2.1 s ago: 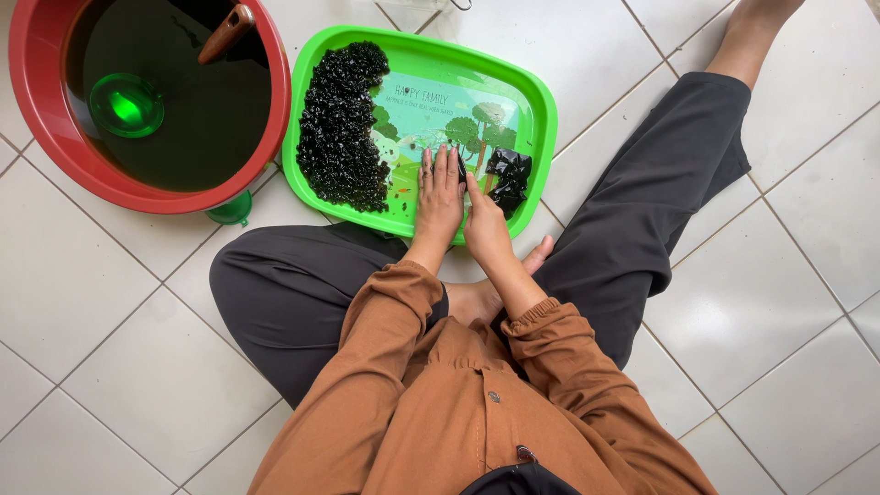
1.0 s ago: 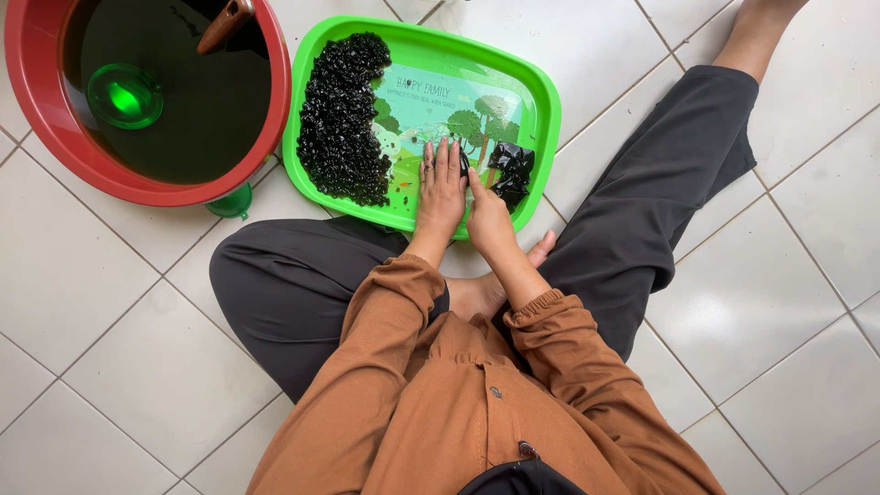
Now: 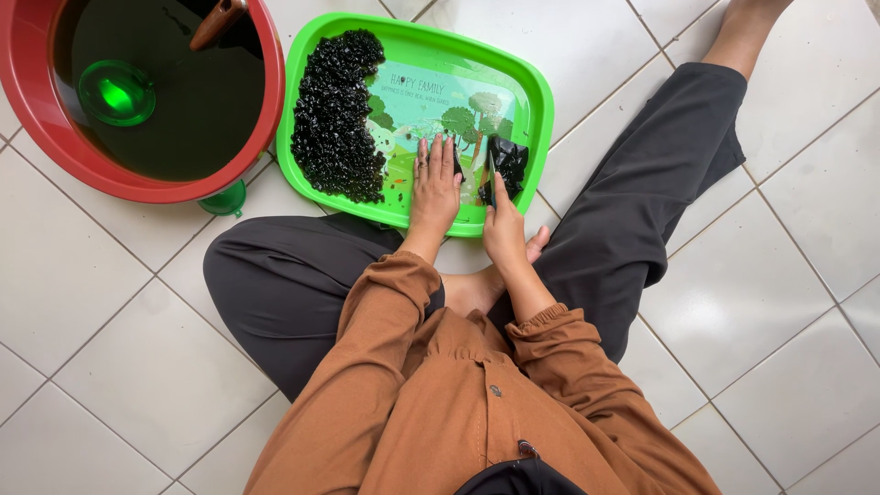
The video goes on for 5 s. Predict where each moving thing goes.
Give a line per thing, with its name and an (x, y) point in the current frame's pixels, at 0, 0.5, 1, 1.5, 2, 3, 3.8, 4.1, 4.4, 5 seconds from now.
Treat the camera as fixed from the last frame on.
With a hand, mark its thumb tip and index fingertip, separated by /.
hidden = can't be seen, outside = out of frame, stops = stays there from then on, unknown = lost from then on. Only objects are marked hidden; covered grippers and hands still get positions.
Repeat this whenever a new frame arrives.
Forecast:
blue-handled knife: (492, 176) (459, 173) (460, 164) (458, 162) (458, 176) (463, 194) (471, 169) (488, 168) (479, 169) (457, 177)
thin strip of black jelly: hidden hidden hidden hidden hidden (457, 161) (470, 150) (477, 145) stops
right hand: (491, 210)/(496, 174) (463, 206)/(461, 168) (465, 197)/(461, 162) (463, 192)/(459, 159) (464, 212)/(461, 176) (472, 232)/(467, 198) (472, 197)/(471, 163) (485, 193)/(491, 156) (478, 199)/(482, 162) (459, 211)/(461, 174)

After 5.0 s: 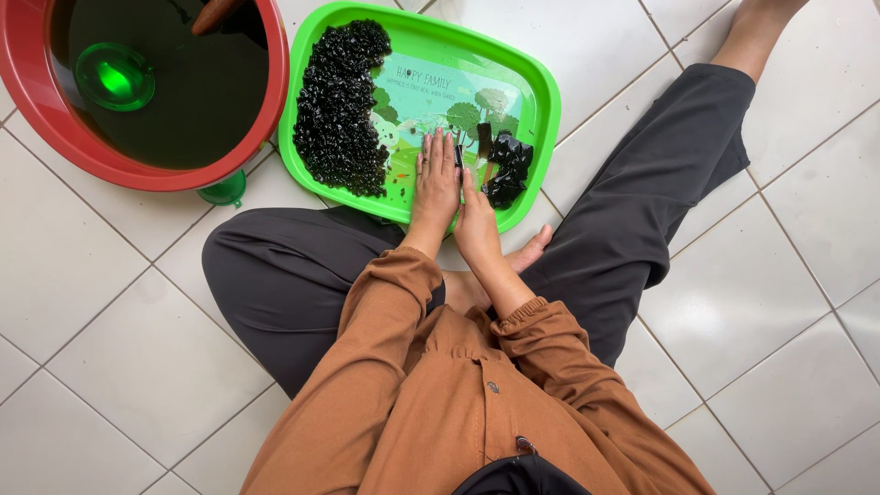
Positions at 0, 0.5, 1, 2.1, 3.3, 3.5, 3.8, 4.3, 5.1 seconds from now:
blue-handled knife: (461, 170) (464, 172) (462, 173) (460, 175) (465, 174) (466, 180) (464, 176) (498, 180) (492, 165)
right hand: (462, 205)/(465, 168) (465, 205)/(468, 165) (464, 205)/(467, 167) (462, 208)/(463, 172) (475, 214)/(467, 180) (476, 222)/(468, 187) (479, 220)/(466, 184) (492, 213)/(502, 178) (492, 194)/(496, 157)

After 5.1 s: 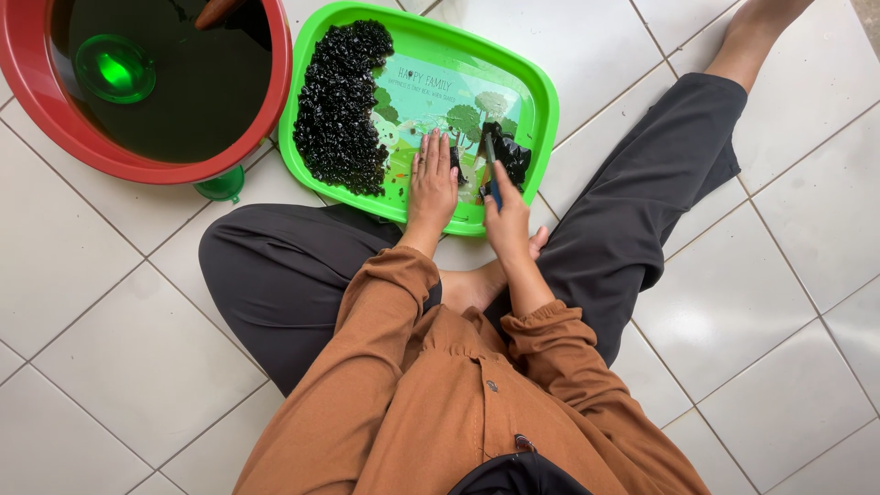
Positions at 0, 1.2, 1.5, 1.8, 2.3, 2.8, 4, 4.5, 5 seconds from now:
blue-handled knife: (492, 168) (463, 176) (462, 173) (461, 170) (462, 170) (459, 181) stops
left hand: (455, 166)/(446, 134) (455, 168)/(447, 135) (455, 168)/(447, 135) (453, 168)/(445, 135) (453, 169)/(445, 135) (452, 168)/(445, 135) (448, 180)/(446, 153) (444, 185)/(454, 159) (435, 191)/(452, 159)
right hand: (492, 196)/(497, 159) (464, 207)/(465, 169) (465, 200)/(464, 164) (466, 194)/(464, 160) (470, 195)/(465, 164) (465, 210)/(462, 179) (468, 221)/(459, 187) (470, 216)/(472, 181) (464, 206)/(464, 174)

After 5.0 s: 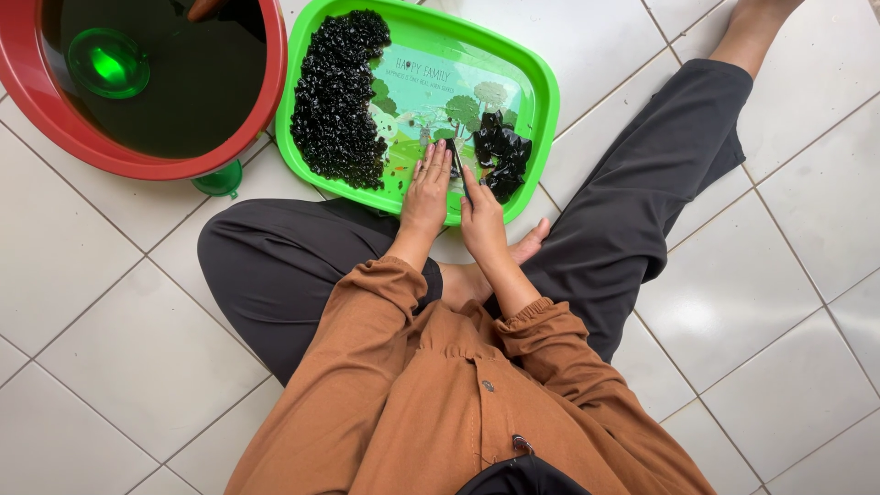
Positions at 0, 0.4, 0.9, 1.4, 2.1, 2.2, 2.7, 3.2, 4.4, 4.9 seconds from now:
right hand: (464, 198)/(463, 165) (463, 196)/(461, 164) (465, 187)/(462, 159) (465, 188)/(460, 162) (466, 216)/(461, 186) (465, 207)/(459, 176) (478, 204)/(482, 170) (462, 202)/(461, 171) (459, 189)/(454, 159) (461, 191)/(457, 163)

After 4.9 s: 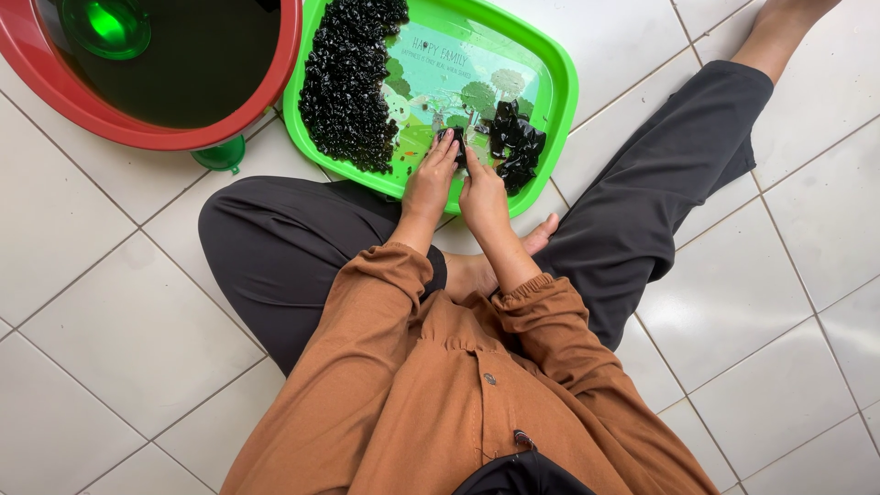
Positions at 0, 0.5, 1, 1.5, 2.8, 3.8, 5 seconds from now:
blue-handled knife: (465, 150) (464, 179) (466, 163) (467, 168) (492, 155) (463, 153) (481, 159)
right hand: (469, 177)/(467, 149) (472, 212)/(470, 183) (472, 194)/(467, 161) (470, 199)/(470, 165) (490, 184)/(496, 147) (464, 184)/(467, 153) (480, 194)/(485, 159)

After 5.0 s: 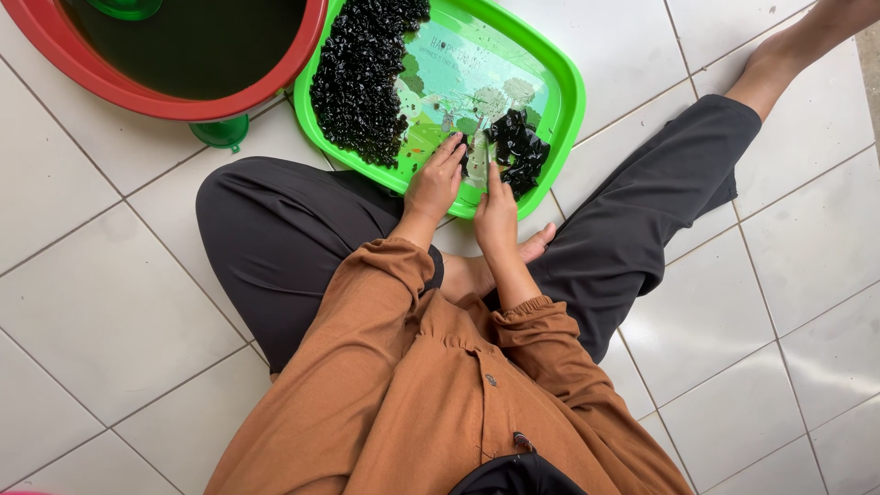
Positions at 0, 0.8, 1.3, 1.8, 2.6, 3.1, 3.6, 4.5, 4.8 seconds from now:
blue-handled knife: (490, 161) (470, 171) (469, 167) (467, 178) (494, 170) (469, 161) (469, 156) (471, 196) (469, 179)
right hand: (485, 195)/(494, 161) (465, 201)/(475, 167) (467, 194)/(472, 160) (468, 218)/(471, 183) (490, 200)/(500, 166) (468, 193)/(471, 157) (468, 187)/(472, 153) (472, 230)/(475, 195) (471, 214)/(473, 179)

